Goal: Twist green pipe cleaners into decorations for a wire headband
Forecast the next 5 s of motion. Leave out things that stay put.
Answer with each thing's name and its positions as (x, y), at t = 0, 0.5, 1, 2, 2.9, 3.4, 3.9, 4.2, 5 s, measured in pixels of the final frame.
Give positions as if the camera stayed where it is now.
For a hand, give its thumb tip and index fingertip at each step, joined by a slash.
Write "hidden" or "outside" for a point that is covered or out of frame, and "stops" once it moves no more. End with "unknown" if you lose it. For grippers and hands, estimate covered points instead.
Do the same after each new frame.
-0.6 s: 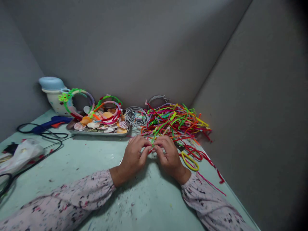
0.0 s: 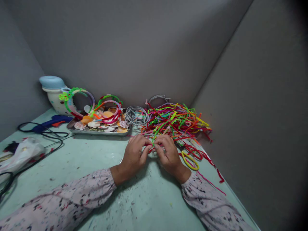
green pipe cleaner: (157, 132) (157, 132) (155, 134) (165, 167) (161, 176) (169, 181) (189, 161) (190, 150) (184, 137)
thin silver wire headband: (152, 146) (152, 145) (152, 144) (148, 136) (153, 143) stops
left hand: (151, 145)/(151, 147) (151, 146)/(153, 146) (147, 140)/(150, 139) (144, 137)/(147, 137) (151, 144)/(155, 144) (151, 144)/(156, 145) (151, 144)/(156, 146) (152, 144)/(155, 147) (151, 143)/(153, 148)
right hand: (157, 145)/(155, 146) (157, 146)/(154, 148) (159, 147)/(157, 144) (159, 151)/(152, 151) (157, 147)/(154, 144) stops

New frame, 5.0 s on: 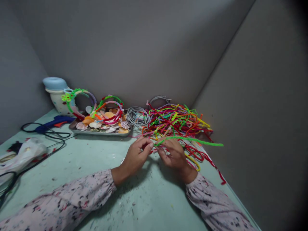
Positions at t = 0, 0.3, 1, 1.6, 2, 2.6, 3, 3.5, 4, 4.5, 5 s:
green pipe cleaner: (185, 139) (183, 135) (178, 125) (178, 123) (168, 117) (165, 118) (169, 117) (168, 117) (162, 119) (157, 119) (160, 119)
right hand: (158, 147)/(156, 146) (158, 148)/(156, 147) (157, 147)/(156, 148) (158, 146)/(156, 147) (158, 145)/(156, 147) (157, 145)/(157, 149) (158, 145)/(157, 147) (157, 143)/(158, 147) (158, 143)/(159, 148) (159, 143)/(159, 140) (160, 145)/(155, 141)

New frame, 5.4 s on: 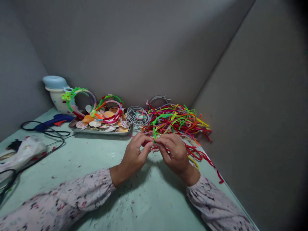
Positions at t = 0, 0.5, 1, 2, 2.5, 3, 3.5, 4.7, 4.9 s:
green pipe cleaner: (158, 119) (158, 123) (157, 129) (158, 129) (158, 128) (159, 130) (161, 133) (157, 147) (157, 150)

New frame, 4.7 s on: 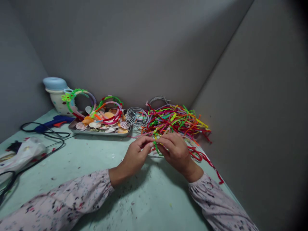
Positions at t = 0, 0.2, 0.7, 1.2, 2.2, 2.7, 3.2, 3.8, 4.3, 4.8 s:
green pipe cleaner: (156, 148) (157, 150) (159, 153) (162, 154) (175, 164) (181, 154) (181, 149) (177, 146) (168, 145) (168, 146)
left hand: (153, 143)/(157, 142) (152, 143)/(156, 143) (153, 143)/(155, 145) (152, 144)/(155, 146) (151, 145)/(152, 147) (151, 148)/(152, 149) (150, 148)/(152, 148) (148, 146)/(149, 146) (143, 139)/(144, 138) (143, 139)/(145, 139)
right hand: (159, 145)/(156, 140) (158, 145)/(156, 141) (157, 145)/(156, 143) (157, 144)/(156, 144) (155, 145)/(155, 146) (154, 145)/(153, 147) (154, 144)/(154, 148) (157, 143)/(156, 142) (162, 144)/(160, 148) (165, 150)/(159, 137)

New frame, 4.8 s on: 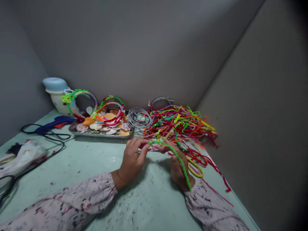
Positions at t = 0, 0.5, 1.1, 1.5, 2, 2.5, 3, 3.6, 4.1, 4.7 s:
green pipe cleaner: (175, 153) (177, 143) (176, 141) (177, 144) (174, 136) (173, 133) (171, 133) (165, 132) (162, 129) (161, 131)
right hand: (172, 158)/(166, 143) (159, 153)/(158, 151) (157, 150)/(154, 147) stops

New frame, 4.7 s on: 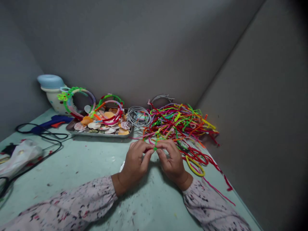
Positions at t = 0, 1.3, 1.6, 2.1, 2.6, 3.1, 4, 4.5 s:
green pipe cleaner: (163, 130) (157, 150) (158, 147) (163, 148) (160, 149) (158, 149) (158, 164) (165, 181)
thin silver wire headband: (155, 149) (156, 150) (156, 148) (157, 146) (156, 146) (156, 146) (151, 138) (154, 145)
left hand: (152, 150)/(154, 150) (153, 151)/(155, 149) (153, 150)/(157, 148) (151, 148)/(153, 147) (151, 148)/(154, 149) (150, 146)/(152, 148) (144, 142)/(146, 143) (149, 146)/(151, 147)
right hand: (159, 150)/(157, 148) (160, 149)/(157, 151) (162, 149)/(160, 144) (163, 147)/(161, 143) (162, 147)/(160, 144) (162, 148)/(162, 143) (160, 156)/(151, 150) (162, 148)/(157, 146)

